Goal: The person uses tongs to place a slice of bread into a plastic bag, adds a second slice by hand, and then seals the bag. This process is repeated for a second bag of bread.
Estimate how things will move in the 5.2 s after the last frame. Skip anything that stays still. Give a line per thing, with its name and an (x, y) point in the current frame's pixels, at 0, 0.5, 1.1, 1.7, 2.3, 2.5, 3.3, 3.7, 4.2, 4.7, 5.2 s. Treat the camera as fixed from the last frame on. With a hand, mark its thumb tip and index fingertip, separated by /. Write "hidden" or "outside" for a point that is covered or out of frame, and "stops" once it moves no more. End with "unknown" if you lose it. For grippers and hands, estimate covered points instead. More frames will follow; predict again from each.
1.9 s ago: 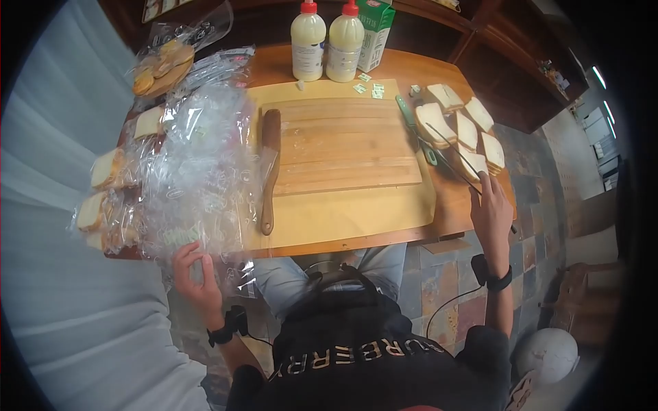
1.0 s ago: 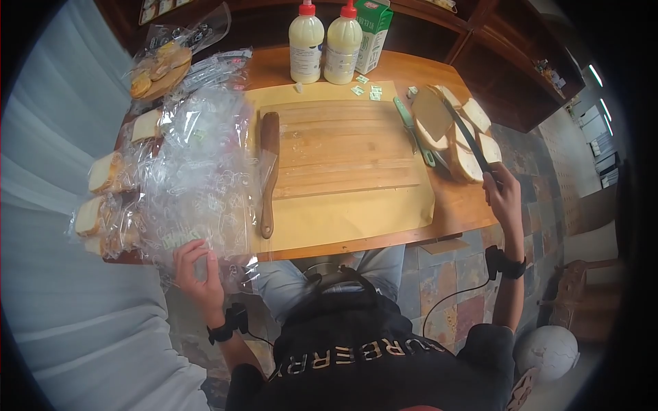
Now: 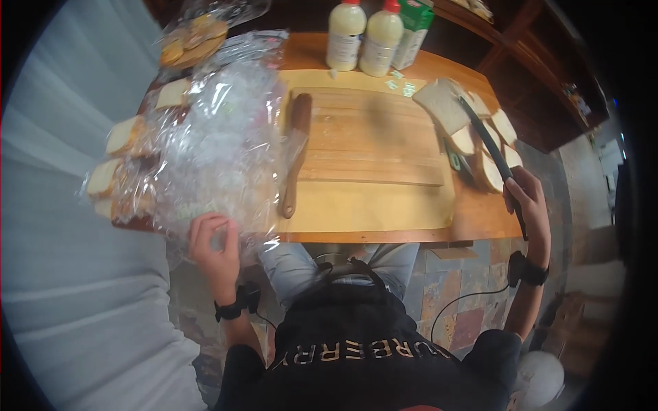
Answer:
black tongs: (496, 156) (366, 180) (340, 196) (335, 193) (338, 204) (339, 188) (330, 191) (330, 171) (307, 176) (317, 187) (317, 196)
white bread sandwich: (444, 105) (294, 162) (274, 181) (264, 177) (265, 198) (267, 194) (260, 199) (265, 197) (241, 186) (245, 194) (246, 201)
clear printed plastic bag: (224, 195) (211, 210) (207, 217) (205, 218) (213, 215) (210, 217) (209, 214) (209, 212) (200, 217) (205, 214) (211, 216)
left hand: (231, 223)/(225, 223) (244, 219)/(237, 220) (242, 217)/(238, 222) (242, 221)/(238, 223) (247, 218)/(246, 219) (247, 218)/(245, 219) (248, 217)/(246, 218) (247, 216)/(245, 217) (227, 222)/(223, 222) stops
right hand: (508, 179)/(505, 183) (406, 204)/(409, 210) (378, 218)/(382, 214) (371, 213)/(371, 217) (374, 216)/(378, 197) (376, 194)/(378, 181) (374, 195)/(374, 182) (370, 172)/(375, 167) (354, 186)/(365, 189) (370, 197)/(374, 197) (363, 201)/(367, 201)

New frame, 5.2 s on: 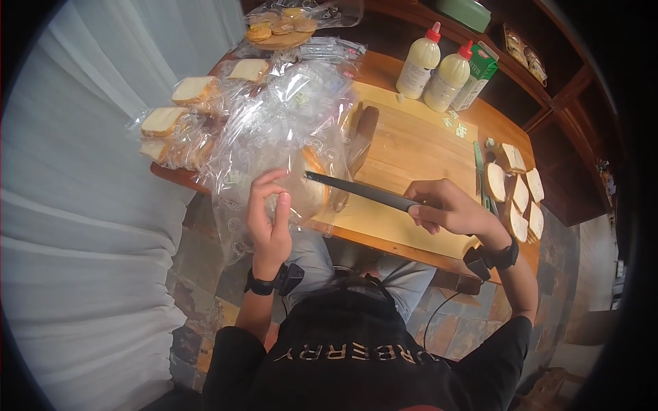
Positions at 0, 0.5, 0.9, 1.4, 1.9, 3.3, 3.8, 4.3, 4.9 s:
black tongs: (375, 194) (369, 191) (367, 195) (356, 200) (332, 194) (320, 199) (328, 201) (326, 206) (331, 214)
white bread sandwich: (304, 183) (296, 176) (299, 193) (289, 193) (263, 176) (252, 195) (253, 198) (250, 211) (256, 216)
clear printed plastic bag: (276, 183) (277, 181) (273, 185) (271, 187) (261, 188) (276, 192) (279, 189) (291, 190) (297, 198)
left hand: (285, 194)/(284, 191) (287, 201)/(287, 197) (287, 202)/(287, 200) (284, 201)/(284, 198) (280, 205)/(277, 200) (234, 208)/(230, 186) (220, 206)/(230, 185) (220, 209)/(244, 189) (247, 196)/(256, 184)
right hand: (413, 209)/(415, 211) (396, 209)/(400, 216) (400, 206)/(400, 195) (390, 211)/(390, 205) (356, 208)/(359, 207) (355, 210)/(360, 210) (366, 211)/(371, 210) (365, 213)/(365, 203) (369, 219)/(365, 212)

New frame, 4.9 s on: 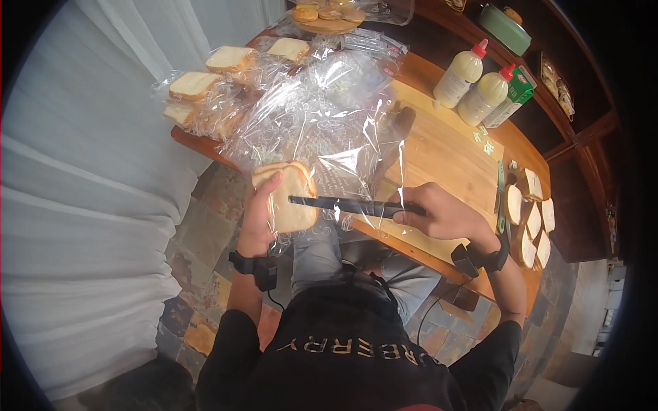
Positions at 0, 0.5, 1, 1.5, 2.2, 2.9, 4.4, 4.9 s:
black tongs: (362, 208) (417, 203) (528, 249) (523, 244) (541, 242) (548, 243) (475, 195) (412, 178)
white bread sandwich: (286, 197) (254, 171) (259, 154) (258, 161) stops
white bread sandwich: (513, 206) (513, 206) (513, 206) (513, 206) (523, 207) (520, 207) (416, 152) (354, 151)
clear printed plastic bag: (324, 185) (291, 174) (284, 166) (290, 168) (293, 165) (296, 168) (299, 176) (306, 174)
left hand: (276, 175)/(286, 165) (241, 152)/(247, 148) (252, 131)/(251, 130) (231, 133)/(223, 118) (338, 174)/(327, 163) (336, 176)/(326, 168) (322, 170)/(316, 167) (324, 168)/(317, 164)
right hand: (399, 219)/(395, 211) (448, 224)/(449, 210) (527, 274)/(535, 266) (522, 263)/(528, 261) (543, 265)/(542, 269) (552, 259)/(550, 261) (500, 228)/(496, 230) (441, 201)/(444, 209)

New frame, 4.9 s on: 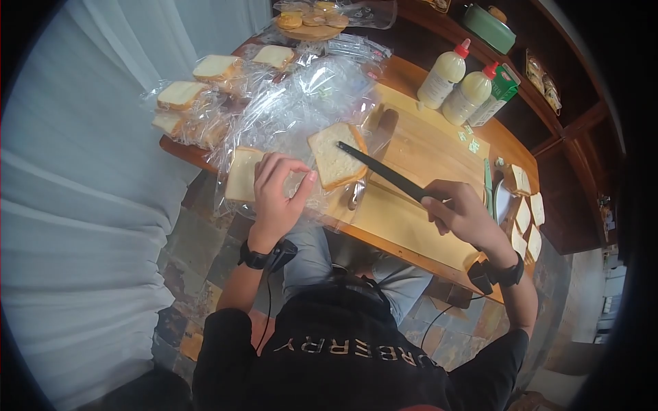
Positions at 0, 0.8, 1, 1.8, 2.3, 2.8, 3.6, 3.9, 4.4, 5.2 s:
black tongs: (396, 180) (363, 207) (364, 211) (367, 210) (468, 212) (472, 211) (474, 220) stops
white bread sandwich: (245, 175) (258, 176) (257, 173) (257, 173) (257, 172) (259, 175) (262, 181) (260, 183) (257, 190) (272, 180)
white bread sandwich: (338, 155) (315, 175) (318, 170) (315, 171) (313, 173) (316, 174) (316, 174) (310, 168) (305, 170) (296, 129)
clear printed plastic bag: (293, 180) (296, 182) (298, 177) (298, 181) (299, 178) (294, 177) (296, 173) (298, 171) (294, 173) (303, 145)
left hand: (309, 173)/(302, 170) (284, 187)/(279, 167) (293, 189)/(291, 167) (300, 192)/(304, 173) (305, 197)/(306, 175) (320, 188)/(323, 163) (310, 130)/(310, 125) (299, 119)/(299, 119) (294, 149)/(300, 131) (273, 120)/(281, 95)
right hand: (426, 201)/(429, 208) (382, 226)/(386, 235) (378, 228)/(381, 238) (387, 229)/(392, 232) (475, 233)/(480, 234) (474, 228)/(484, 230) (365, 255)/(373, 240) (335, 231)/(334, 230) (324, 215)/(325, 227) (308, 212)/(313, 196)

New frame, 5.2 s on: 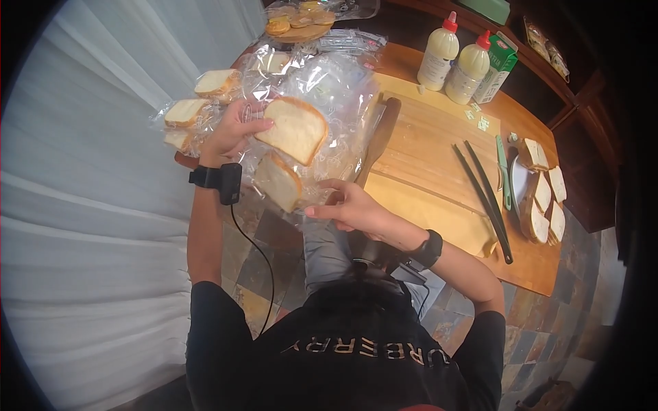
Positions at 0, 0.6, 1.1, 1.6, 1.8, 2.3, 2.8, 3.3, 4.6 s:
white bread sandwich: (279, 181) (317, 179) (321, 183) (342, 189) (349, 185) (379, 157) (367, 168) (382, 181) (379, 208)
white bread sandwich: (293, 129) (303, 114) (304, 129) (323, 135) (331, 139) (356, 132) (362, 135) (382, 146) (375, 170)
clear printed plastic bag: (306, 144) (311, 134) (311, 134) (323, 140) (332, 143) (356, 144) (363, 139) (377, 154) (364, 197)
left hand: (269, 125)/(275, 99) (273, 123)/(267, 98) (273, 131)/(260, 115) (292, 136)/(280, 120) (301, 140)/(288, 121) (307, 169)/(316, 119) (329, 171)/(312, 133) (333, 169)/(326, 149) (297, 175)/(283, 185)
right hand: (308, 207)/(317, 192) (340, 168)/(337, 158) (374, 164)/(351, 145) (364, 187)/(364, 147) (364, 189)/(367, 168) (388, 151)/(401, 122) (405, 162)/(406, 133) (415, 167)/(412, 145) (425, 187)/(428, 186)

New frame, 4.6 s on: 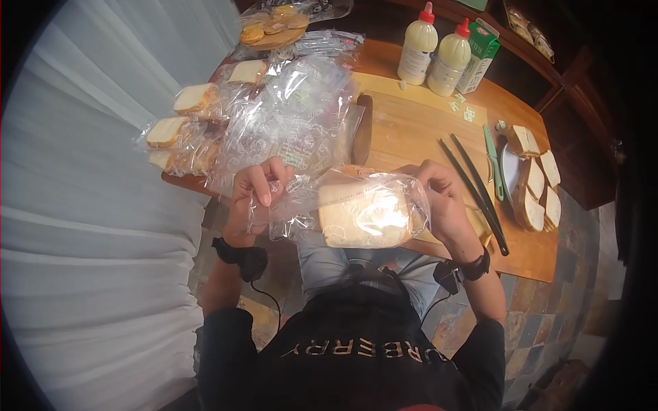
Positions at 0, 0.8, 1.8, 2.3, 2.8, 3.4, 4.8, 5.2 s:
white bread sandwich: (364, 214) (358, 231) (311, 174) (245, 66) (233, 68) (251, 75) (245, 70) (245, 70)
white bread sandwich: (355, 177) (304, 234) (315, 151) (251, 41) (239, 51) hidden hidden hidden
clear printed plastic bag: (344, 208) (321, 221) (305, 167) (242, 61) (235, 66) (252, 75) stops
left hand: (275, 191)/(263, 202) (301, 198)/(324, 176) (268, 190)/(255, 154) (193, 71)/(186, 53) (218, 54)/(200, 47) (240, 62)/(224, 51) (263, 205)/(263, 182) (260, 191)/(259, 183)
right hand: (408, 190)/(411, 190) (383, 201)/(395, 209) (349, 174)/(352, 166) (267, 56)/(275, 62) (245, 58)/(257, 61) (233, 50)/(254, 52) (502, 235)/(492, 226) (505, 233)/(493, 225)

